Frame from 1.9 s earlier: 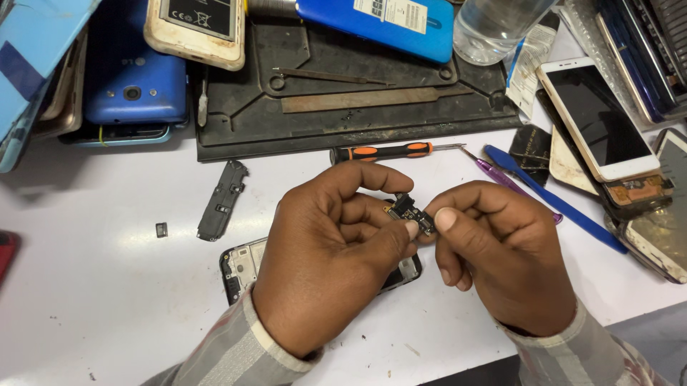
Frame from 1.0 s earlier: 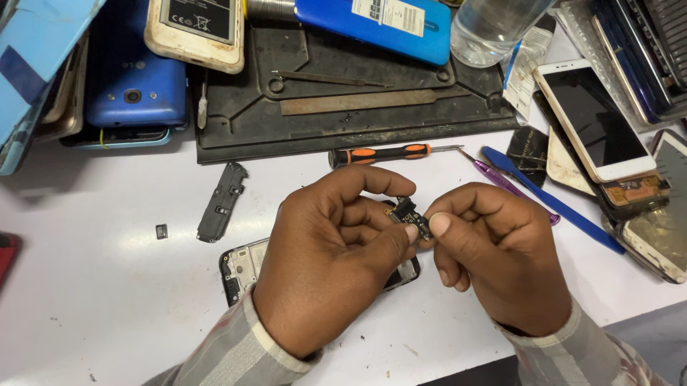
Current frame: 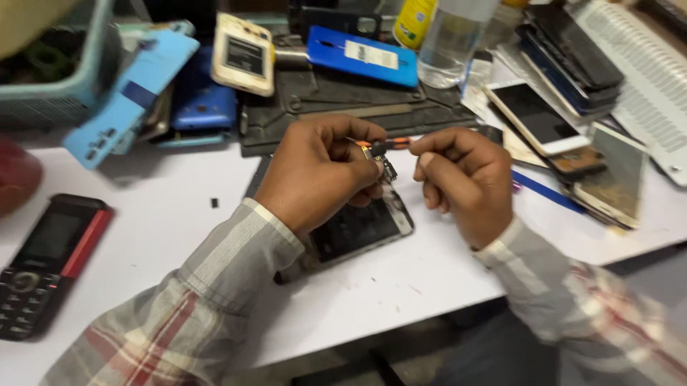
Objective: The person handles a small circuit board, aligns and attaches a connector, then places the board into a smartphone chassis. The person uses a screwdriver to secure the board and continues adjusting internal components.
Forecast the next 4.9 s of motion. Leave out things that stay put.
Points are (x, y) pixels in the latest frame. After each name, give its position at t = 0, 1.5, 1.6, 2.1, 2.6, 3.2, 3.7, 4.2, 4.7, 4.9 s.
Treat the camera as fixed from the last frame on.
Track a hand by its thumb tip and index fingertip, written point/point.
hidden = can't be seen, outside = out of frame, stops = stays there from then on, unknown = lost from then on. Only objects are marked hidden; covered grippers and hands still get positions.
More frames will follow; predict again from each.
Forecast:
small black circuit board: (379, 161) (350, 162) (350, 162) (320, 140) (306, 119) (321, 130) (316, 128) (319, 139) stops
tiny black connector cover: hidden (364, 160) (362, 156) (384, 143) (371, 141) (355, 139) (356, 137) hidden hidden hidden
left hand: (376, 166)/(380, 139) (344, 165)/(334, 147) (345, 165)/(335, 147) (323, 146)/(315, 123) (306, 123)/(304, 99) (320, 136)/(320, 110) (319, 133)/(319, 112) (315, 141)/(309, 128) stops
right hand: (430, 155)/(415, 149) (379, 170)/(375, 157) (378, 172)/(374, 159) (381, 155)/(373, 136) (339, 170)/(332, 165) (368, 135)/(362, 138) (369, 136)/(365, 132) (345, 163)/(333, 144) (334, 173)/(325, 159) (329, 180)/(320, 156)

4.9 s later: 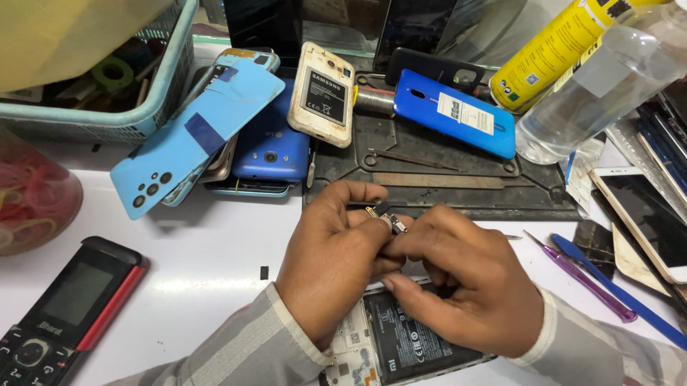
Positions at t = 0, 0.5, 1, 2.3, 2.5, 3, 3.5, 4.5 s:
small black circuit board: (386, 219) (386, 214) (388, 210) (411, 221) (410, 224) stops
tiny black connector cover: hidden (410, 254) (398, 254) (425, 226) hidden hidden hidden hidden
left hand: (380, 227)/(380, 199) (378, 215)/(378, 188) (379, 215)/(380, 186) (406, 230)/(410, 197) (409, 234)/(408, 204) (407, 231)/(406, 200) (408, 238)/(401, 208) (414, 245)/(406, 221)
right hand: (397, 286)/(392, 254) (406, 263)/(403, 248) (418, 260)/(407, 242) (437, 232)/(436, 226) (436, 232)/(435, 229) (440, 228)/(434, 225) (434, 226)/(431, 226) (435, 236)/(432, 227)

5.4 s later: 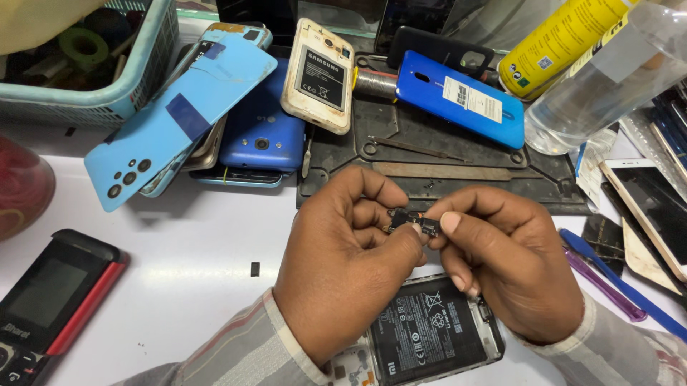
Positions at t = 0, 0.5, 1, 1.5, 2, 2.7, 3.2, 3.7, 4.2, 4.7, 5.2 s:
left hand: (423, 230)/(406, 207) (424, 234)/(413, 212) (424, 237)/(411, 213) (427, 235)/(410, 212) (423, 240)/(409, 218) (428, 247)/(420, 223) (423, 242)/(411, 220) (424, 242)/(410, 219) (420, 240)/(412, 213) (410, 222)/(400, 204) (408, 215)/(404, 200)
right hand: (454, 220)/(433, 222) (463, 212)/(438, 222) (461, 217)/(439, 224) (457, 222)/(436, 226) (447, 226)/(433, 229) (450, 239)/(442, 232) (460, 223)/(437, 232) (456, 226)/(435, 232) (448, 225)/(438, 231) (459, 220)/(442, 226) (471, 244)/(447, 183)

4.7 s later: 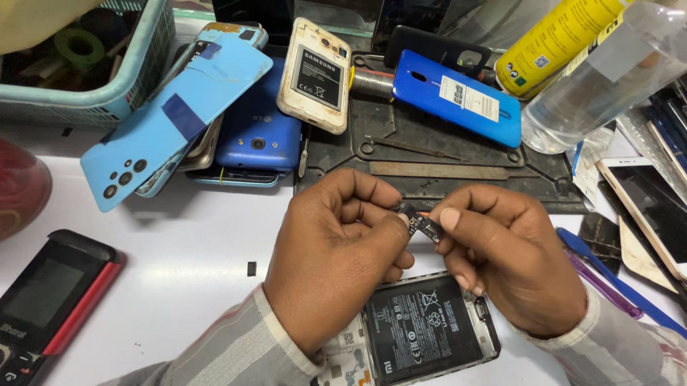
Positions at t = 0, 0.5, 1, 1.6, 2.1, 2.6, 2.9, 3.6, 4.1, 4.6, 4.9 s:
small black circuit board: (420, 222) (420, 222) (419, 221) (423, 225) (423, 226) (426, 238) (428, 245) (487, 302) (474, 305) stops
left hand: (405, 222)/(396, 204) (403, 215)/(400, 200) (403, 215)/(400, 200) (407, 218)/(403, 204) (406, 220)/(403, 206) (401, 234)/(384, 193) (409, 235)/(393, 194) (441, 340)/(441, 251) (429, 355)/(427, 265) (433, 359)/(422, 264) (433, 360)/(424, 263)
right hand: (454, 218)/(437, 224) (466, 243)/(442, 182) (458, 243)/(433, 185) (450, 252)/(429, 189) (452, 255)/(426, 193) (440, 280)/(413, 196) (442, 286)/(416, 217) (501, 342)/(487, 278) (484, 353)/(469, 285) (486, 342)/(473, 280) (482, 342)/(469, 278)

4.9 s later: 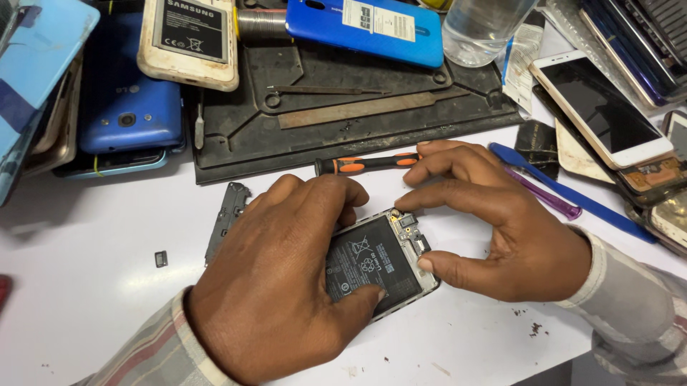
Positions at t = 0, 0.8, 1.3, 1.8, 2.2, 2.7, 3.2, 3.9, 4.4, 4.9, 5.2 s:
left hand: (372, 300)/(351, 208) (371, 299)/(353, 207) (370, 300)/(354, 207) (390, 318)/(389, 227) (407, 339)/(406, 244) (403, 333)/(399, 238) (398, 332)/(396, 247) (406, 336)/(401, 249) (404, 335)/(399, 250) stops
right hand: (424, 272)/(404, 213) (435, 260)/(411, 218) (432, 261)/(408, 222) (461, 220)/(436, 211) (460, 223)/(433, 218) (463, 227)/(433, 220) (462, 250)/(429, 249) (466, 243)/(435, 240) (464, 248)/(437, 246) (462, 248)/(433, 247) (453, 249)/(436, 236)

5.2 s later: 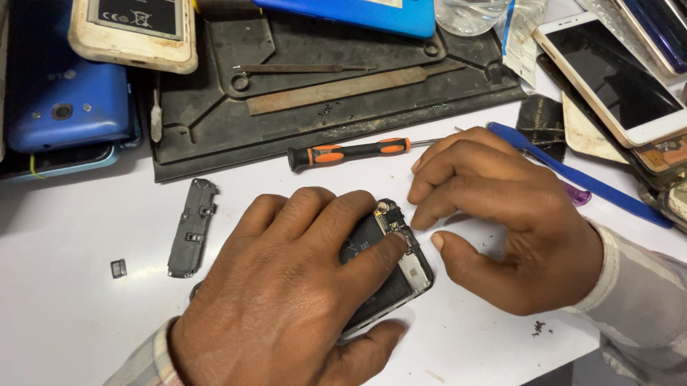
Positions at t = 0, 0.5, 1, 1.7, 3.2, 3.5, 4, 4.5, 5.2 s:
small black circuit board: (396, 224) (397, 225) (398, 226) (397, 226) (400, 228) (401, 226) (402, 225) (412, 220) (410, 222)
tiny black connector cover: hidden (411, 242) (411, 241) (431, 208) (422, 235) (432, 222) (432, 225) (441, 218) hidden
left hand: (387, 345)/(385, 248) (388, 344)/(387, 244) (384, 339)/(376, 235) (391, 346)/(383, 251) (389, 339)/(381, 232) (396, 352)/(403, 252) (407, 346)/(403, 254) (388, 245)/(375, 225) (418, 260)/(413, 257)
right hand: (446, 246)/(427, 232) (422, 249)/(432, 242) (424, 250)/(432, 237) (438, 215)/(450, 209) (430, 239)/(432, 230) (436, 224)/(444, 217) (439, 230)/(447, 223) (445, 221)/(456, 217) (442, 238)/(454, 233)

